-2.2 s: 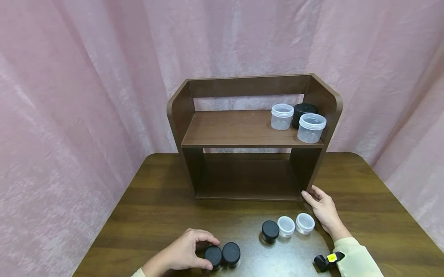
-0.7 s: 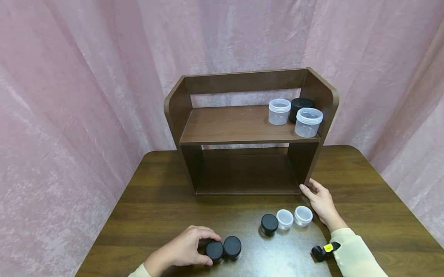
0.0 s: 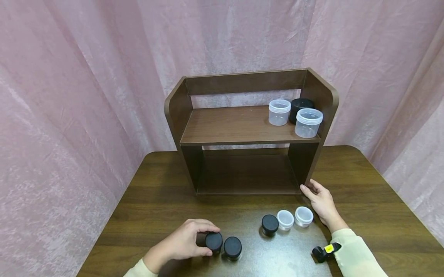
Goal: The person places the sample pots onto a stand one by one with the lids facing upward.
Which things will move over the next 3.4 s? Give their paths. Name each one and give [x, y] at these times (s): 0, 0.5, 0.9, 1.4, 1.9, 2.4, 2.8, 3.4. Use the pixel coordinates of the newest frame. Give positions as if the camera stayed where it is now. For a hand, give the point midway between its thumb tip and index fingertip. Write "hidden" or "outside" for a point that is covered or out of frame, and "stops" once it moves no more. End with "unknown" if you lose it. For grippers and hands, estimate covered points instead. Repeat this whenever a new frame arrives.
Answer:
small black lidded pot: [214, 243] [214, 225] [216, 210] [222, 199] [233, 187] [243, 173] [251, 159] [266, 135]
left hand: [214, 241] [215, 222] [215, 210] [221, 197] [231, 186] [241, 171] [249, 156] [264, 130]

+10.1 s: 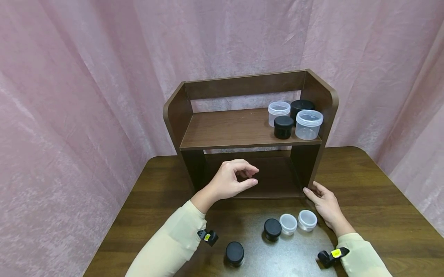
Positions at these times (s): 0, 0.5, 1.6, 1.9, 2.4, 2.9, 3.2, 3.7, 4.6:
small black lidded pot: [234, 254] [234, 254] [234, 254] [235, 253] [235, 253] [235, 250] [234, 243] [234, 231] [231, 218]
left hand: [255, 177] [244, 203] [233, 250] [234, 251] [233, 250] [233, 247] [234, 242] [233, 228] [230, 215]

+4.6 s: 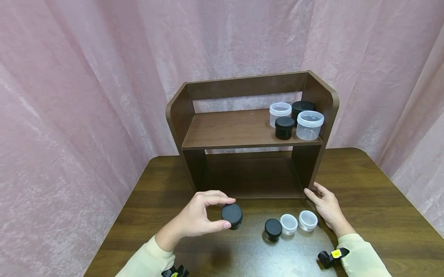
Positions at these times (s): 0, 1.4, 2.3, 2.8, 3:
small black lidded pot: [232, 216] [234, 170] [244, 139] [250, 126] [251, 122]
left hand: [231, 213] [232, 166] [241, 135] [248, 121] [250, 116]

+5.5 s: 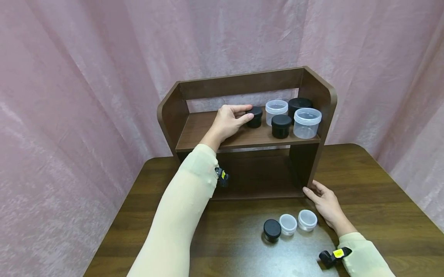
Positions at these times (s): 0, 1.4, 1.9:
left hand: [251, 112] [247, 108] [242, 107]

